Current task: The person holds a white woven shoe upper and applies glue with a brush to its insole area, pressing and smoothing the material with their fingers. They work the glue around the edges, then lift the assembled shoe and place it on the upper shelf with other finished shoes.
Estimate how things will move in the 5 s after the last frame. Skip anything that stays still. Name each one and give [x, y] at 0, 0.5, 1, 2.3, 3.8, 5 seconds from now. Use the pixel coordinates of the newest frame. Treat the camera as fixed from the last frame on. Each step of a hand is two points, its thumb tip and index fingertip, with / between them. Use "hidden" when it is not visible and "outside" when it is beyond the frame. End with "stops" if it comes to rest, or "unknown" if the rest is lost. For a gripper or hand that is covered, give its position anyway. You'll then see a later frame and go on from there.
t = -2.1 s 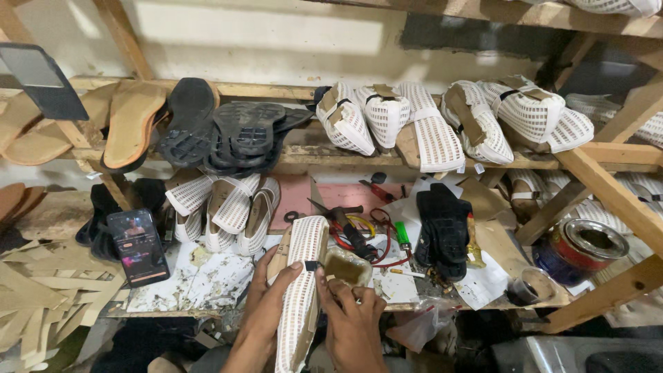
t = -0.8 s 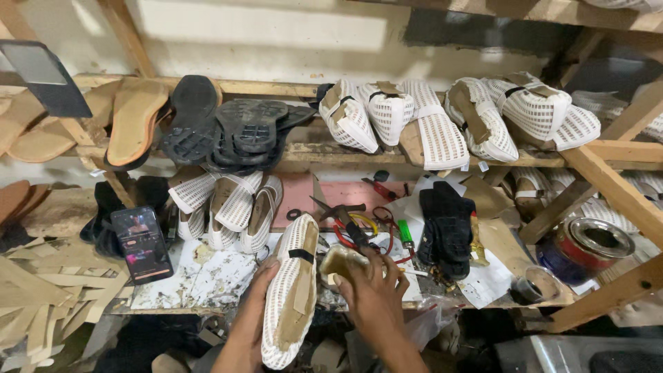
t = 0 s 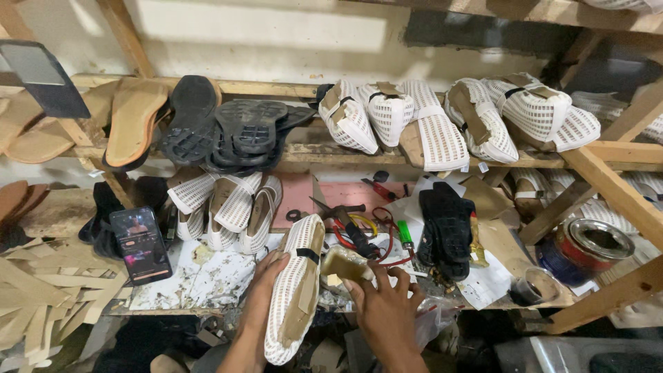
white woven shoe on a last: [294, 288] [310, 285] [318, 284] [314, 291] [309, 279] [310, 282]
left hand: [282, 259]/[287, 251] [299, 258]/[297, 242] [305, 260]/[302, 243] [303, 260]/[302, 248] [294, 257]/[285, 243] [299, 258]/[287, 242]
right hand: [349, 289]/[358, 276] [338, 316]/[327, 271] [355, 316]/[330, 282] [338, 323]/[311, 307] [343, 312]/[318, 277] [332, 324]/[303, 307]

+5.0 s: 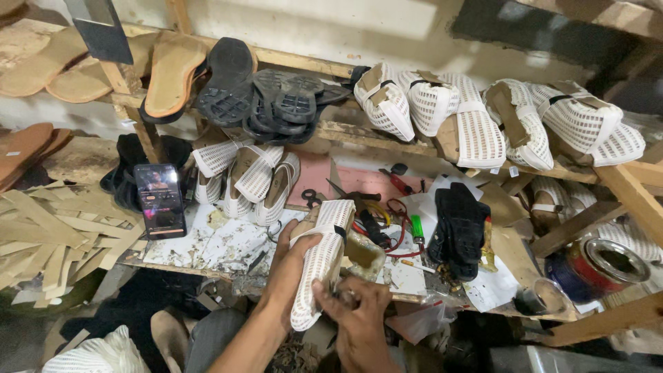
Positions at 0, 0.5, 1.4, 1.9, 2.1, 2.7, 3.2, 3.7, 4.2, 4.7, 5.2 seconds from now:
white woven shoe on a last: [321, 262] [321, 264] [311, 263] [311, 263] [310, 263] [308, 264] [312, 265] [309, 265] [319, 233] [285, 267] [298, 259]
left hand: [315, 237]/[302, 220] [313, 236]/[309, 223] [303, 233]/[304, 232] [304, 234]/[299, 227] [302, 234]/[286, 229] [301, 236]/[279, 230] [304, 235]/[295, 231] [299, 234]/[317, 236] [288, 244]/[288, 233] [268, 274]/[278, 250] [309, 297]/[282, 233]
right hand: [339, 306]/[315, 285] [343, 304]/[313, 287] [341, 296]/[330, 273] [338, 304]/[311, 282] [350, 301]/[316, 278] [346, 301]/[315, 292] [342, 300]/[315, 272] [338, 303]/[309, 294] [309, 258]/[375, 221] [351, 253]/[357, 229] [361, 269]/[365, 257]

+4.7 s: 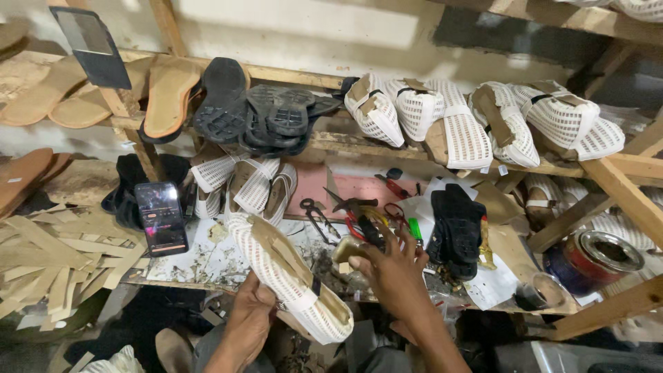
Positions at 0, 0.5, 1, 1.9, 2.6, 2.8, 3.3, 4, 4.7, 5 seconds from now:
white woven shoe on a last: [287, 278] [299, 269] [317, 277] [317, 284] [317, 300] [317, 300] [309, 304] [301, 309] [290, 303] [287, 302]
left hand: [270, 285]/[279, 261] [312, 306]/[282, 244] [320, 315]/[309, 255] [320, 329]/[312, 253] [320, 331]/[322, 257] [316, 324]/[319, 258] [297, 307]/[314, 265] [288, 286]/[307, 291] [272, 270]/[308, 279] [268, 270]/[305, 278]
right hand: [351, 259]/[355, 236] [362, 275]/[365, 263] [352, 305]/[341, 263] [360, 287]/[333, 259] [367, 281]/[338, 256] [367, 279]/[337, 262] [365, 276]/[337, 259] [354, 294]/[328, 268] [342, 310]/[303, 289] [351, 299]/[326, 269]

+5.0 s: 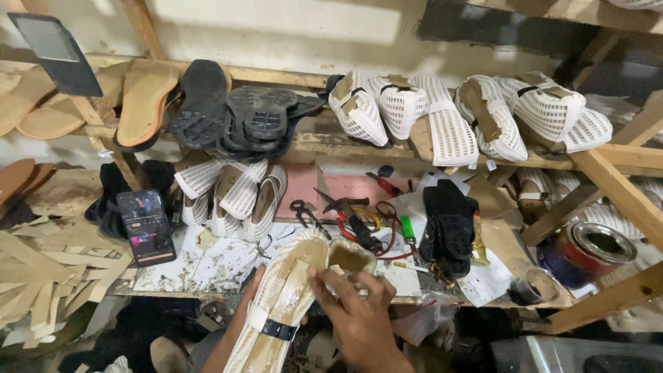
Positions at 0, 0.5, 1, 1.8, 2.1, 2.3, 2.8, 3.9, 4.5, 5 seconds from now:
white woven shoe on a last: [280, 306] [279, 308] [287, 307] [319, 259] [331, 207] [319, 172] outside hidden hidden hidden
white woven shoe on a last: [197, 175] [197, 175] [197, 175] [197, 175] [197, 175] [197, 175] [197, 175] [200, 172] [206, 181] [323, 277]
left hand: [260, 274]/[297, 280] [263, 270]/[297, 274] [266, 262]/[303, 272] [291, 312]/[308, 283] [288, 311]/[296, 268] [257, 282]/[269, 238] outside [211, 171]/[177, 176] [186, 188]/[197, 188] [279, 314]/[280, 292]
right hand: [342, 301]/[315, 273] [329, 320]/[282, 311] [323, 320]/[286, 305] [338, 310]/[385, 264] [336, 282]/[417, 232] [334, 264]/[428, 209] [372, 294]/[405, 255] [364, 309]/[374, 283] [351, 307]/[368, 272] [334, 255]/[417, 229]

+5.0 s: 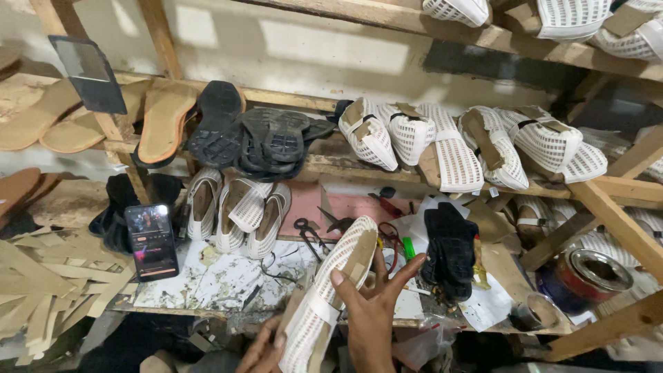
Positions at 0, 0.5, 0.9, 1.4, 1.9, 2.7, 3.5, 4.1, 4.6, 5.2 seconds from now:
white woven shoe on a last: [326, 298] [303, 308] [302, 306] [308, 303] [282, 309] [289, 313] [301, 318] [295, 323] [295, 317] [292, 308]
left hand: [279, 335]/[280, 312] [269, 301]/[300, 290] [267, 306]/[291, 296] [274, 314]/[299, 287] [250, 293]/[276, 296] [264, 295]/[284, 297] [284, 299]/[297, 302] [291, 295]/[306, 304] [294, 289]/[299, 279] [292, 286]/[289, 269]
right hand: [340, 277]/[421, 253] [343, 300]/[391, 251] [342, 315]/[382, 268] [312, 334]/[377, 286] [347, 312]/[353, 278] [365, 299]/[366, 291] [340, 341]/[320, 299] [345, 324]/[319, 301] [337, 337]/[316, 311] [340, 347]/[316, 330]

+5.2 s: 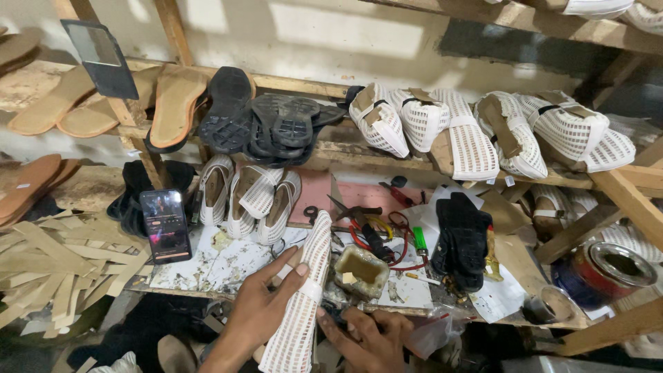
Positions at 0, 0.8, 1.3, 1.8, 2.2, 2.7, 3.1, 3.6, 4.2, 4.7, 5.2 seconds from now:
white woven shoe on a last: [301, 293] [307, 310] [288, 289] [305, 286] [306, 283] [304, 278] [305, 281] [306, 285] [309, 306] [305, 292] [297, 275]
left hand: [302, 273]/[299, 256] [301, 282]/[314, 301] [270, 276]/[286, 262] [297, 271]/[302, 254] [300, 271]/[302, 251] [298, 263]/[302, 247] [300, 263]/[305, 247] [300, 267]/[306, 252] [301, 281]/[316, 272] [298, 268]/[309, 264] [283, 257]/[294, 252]
right hand: [348, 333]/[324, 316] [342, 323]/[314, 308] [353, 282]/[365, 263] [347, 316]/[335, 289] [337, 332]/[319, 298] [333, 326]/[310, 305] [329, 323]/[312, 304] [327, 329]/[310, 307] [363, 295]/[332, 275] [321, 335]/[299, 321] [330, 335]/[309, 321]

